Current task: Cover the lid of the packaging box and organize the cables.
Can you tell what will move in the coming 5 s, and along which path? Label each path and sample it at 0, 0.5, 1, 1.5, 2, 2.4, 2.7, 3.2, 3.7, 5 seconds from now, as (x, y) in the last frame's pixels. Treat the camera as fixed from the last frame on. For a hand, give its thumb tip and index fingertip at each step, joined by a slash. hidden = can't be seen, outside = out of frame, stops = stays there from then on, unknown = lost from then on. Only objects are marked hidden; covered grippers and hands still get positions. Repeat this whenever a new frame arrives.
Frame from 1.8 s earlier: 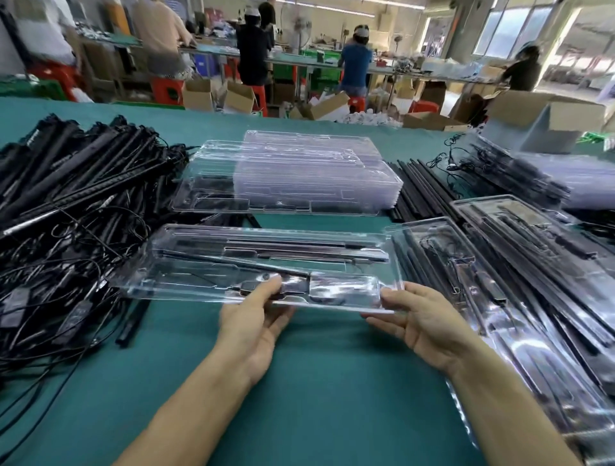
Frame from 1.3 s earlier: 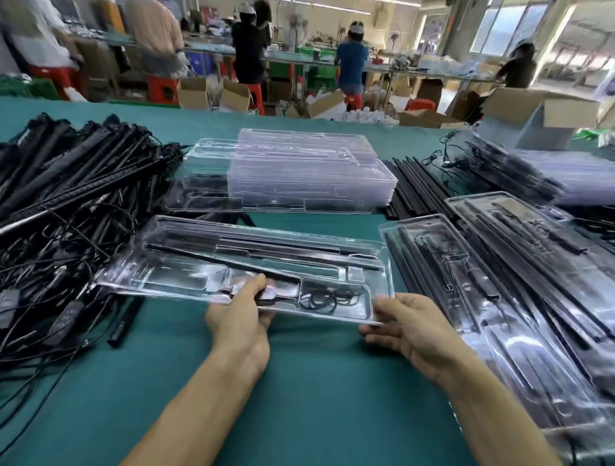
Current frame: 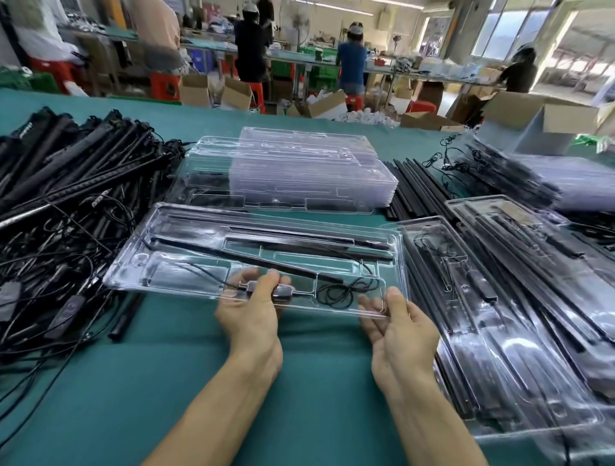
clear plastic clamshell box with black rods: (264, 261) (262, 263) (259, 261) (260, 265) (255, 261) (215, 268) (214, 282) (227, 296) (229, 298) (240, 286)
black coiled cable with inline switch: (317, 291) (314, 294) (313, 295) (314, 295) (312, 296) (286, 304) (283, 312) (291, 319) (309, 315) (300, 264)
left hand: (277, 272)/(261, 269) (272, 273)/(258, 274) (270, 271)/(255, 273) (274, 275)/(261, 276) (268, 277)/(252, 275) (239, 289)/(220, 284) (237, 297)/(217, 293) (244, 307)/(243, 311) (259, 350)/(259, 379) (227, 234)/(217, 233)
right hand: (388, 288)/(383, 297) (381, 293)/(378, 300) (382, 291)/(381, 299) (386, 289)/(386, 299) (384, 290)/(377, 297) (360, 299)/(350, 308) (357, 303)/(347, 320) (356, 317)/(366, 339) (378, 286)/(388, 284) (332, 307)/(326, 300)

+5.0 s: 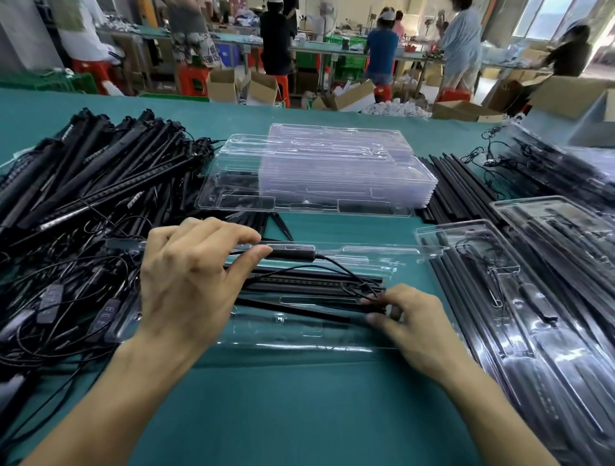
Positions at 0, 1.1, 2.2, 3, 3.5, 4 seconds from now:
black coiled cable with inline switch: (336, 274) (357, 307) (343, 336) (339, 347) (348, 341) (341, 334)
left hand: (263, 244)/(252, 241) (279, 309)/(262, 328) (307, 332)/(283, 319) (331, 383)/(304, 388) (369, 375)/(327, 364) (348, 346)/(329, 315)
right hand: (369, 319)/(363, 312) (357, 309)/(320, 297) (395, 327)/(374, 320) (408, 321)/(418, 317) (407, 355)/(400, 342) (361, 341)/(343, 316)

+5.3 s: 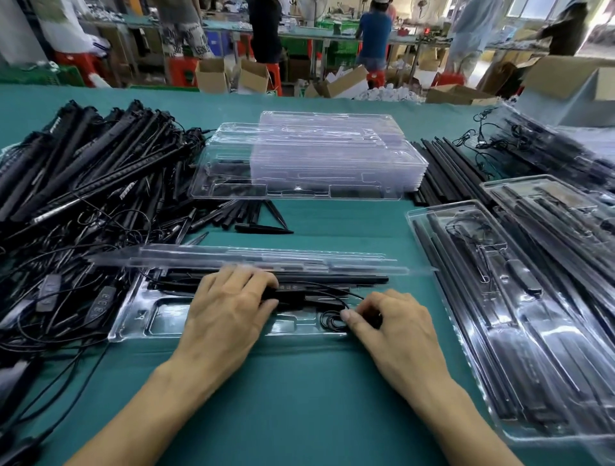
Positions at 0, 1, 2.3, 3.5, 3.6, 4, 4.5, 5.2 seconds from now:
clear plastic clamshell box with black rods: (261, 290) (259, 295) (264, 297) (272, 294) (272, 295) (278, 285) (279, 265) (270, 264)
black coiled cable with inline switch: (325, 311) (320, 325) (331, 326) (328, 319) (328, 319) (340, 316) (335, 303) (320, 304)
left hand: (271, 308)/(269, 289) (290, 326)/(298, 320) (291, 340)/(276, 321) (282, 340)/(269, 326) (298, 362)/(277, 370) (273, 291)/(278, 298) (288, 278)/(275, 275) (268, 272)/(250, 271)
right hand: (342, 310)/(354, 322) (347, 317)/(333, 303) (368, 367)/(365, 343) (401, 311)/(408, 321) (403, 312)/(410, 321) (409, 307)/(415, 323) (404, 303)/(405, 324) (389, 310)/(397, 331)

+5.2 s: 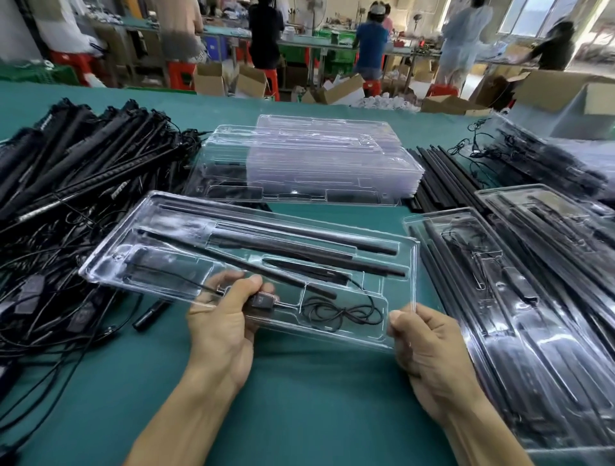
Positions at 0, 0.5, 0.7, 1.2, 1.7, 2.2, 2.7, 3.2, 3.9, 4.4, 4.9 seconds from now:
clear plastic clamshell box with black rods: (264, 267) (267, 270) (266, 272) (262, 273) (264, 265) (263, 268) (264, 265) (262, 268) (270, 256) (290, 264) (298, 265)
black coiled cable with inline switch: (315, 309) (311, 311) (312, 312) (307, 312) (310, 309) (309, 310) (310, 308) (310, 311) (329, 301) (351, 302) (370, 308)
left hand: (262, 276)/(244, 275) (263, 285)/(256, 279) (264, 284)/(251, 280) (259, 278)/(243, 277) (260, 278)/(243, 270) (259, 278)/(241, 270) (260, 272)/(250, 274) (263, 282)/(247, 272) (274, 281)/(269, 272) (299, 277)/(280, 272) (316, 290)/(306, 282)
right hand: (385, 316)/(393, 338) (386, 314)/(382, 339) (387, 314)/(381, 337) (381, 315)/(375, 338) (386, 320)/(380, 339) (386, 323)/(381, 341) (385, 316)/(381, 338) (388, 318)/(380, 335) (404, 301)/(396, 307) (428, 290)/(428, 299) (446, 292)/(435, 296)

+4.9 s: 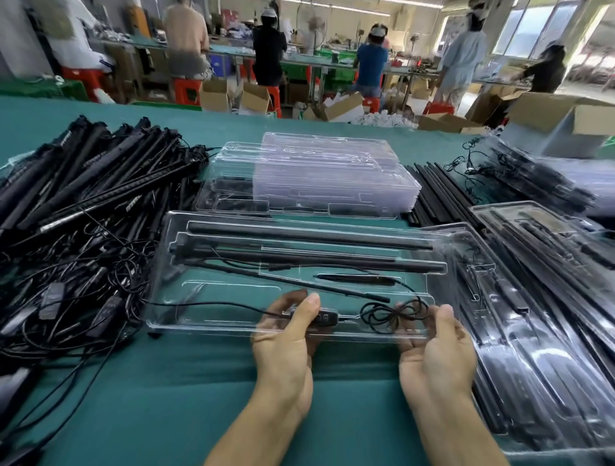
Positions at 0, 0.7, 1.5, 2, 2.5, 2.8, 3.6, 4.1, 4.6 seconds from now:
clear plastic clamshell box with black rods: (303, 276) (293, 279) (303, 274) (295, 278) (291, 278) (305, 279) (314, 278) (345, 283) (355, 297)
black coiled cable with inline switch: (370, 316) (360, 314) (364, 303) (358, 309) (354, 311) (366, 310) (373, 307) (428, 289) (427, 262)
left hand: (320, 299)/(311, 292) (310, 293)/(292, 295) (309, 296)/(301, 290) (306, 296)/(292, 292) (302, 294)/(282, 291) (316, 295)/(295, 296) (320, 292)/(311, 295) (289, 266)/(273, 248) (312, 328)/(309, 296)
right hand: (442, 302)/(431, 306) (430, 297)/(426, 304) (435, 284)/(432, 289) (426, 293)/(427, 299) (416, 302)/(419, 304) (409, 292)/(394, 288) (440, 292)/(437, 296) (474, 250)/(476, 255) (454, 211)/(437, 224)

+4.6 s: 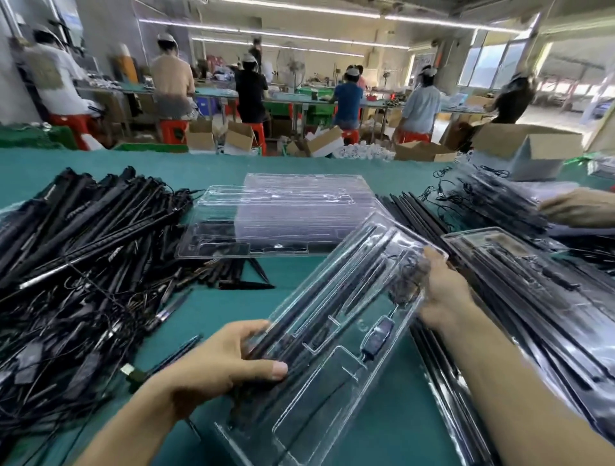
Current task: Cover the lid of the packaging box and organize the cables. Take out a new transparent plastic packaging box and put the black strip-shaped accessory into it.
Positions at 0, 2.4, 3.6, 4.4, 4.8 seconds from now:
clear plastic clamshell box with black rods: (332, 336) hidden (493, 254) stops
black coiled cable with inline switch: (396, 298) hidden (499, 237) stops
empty clear plastic clamshell box: (274, 222) (274, 222) (274, 222) (275, 214) (331, 253)

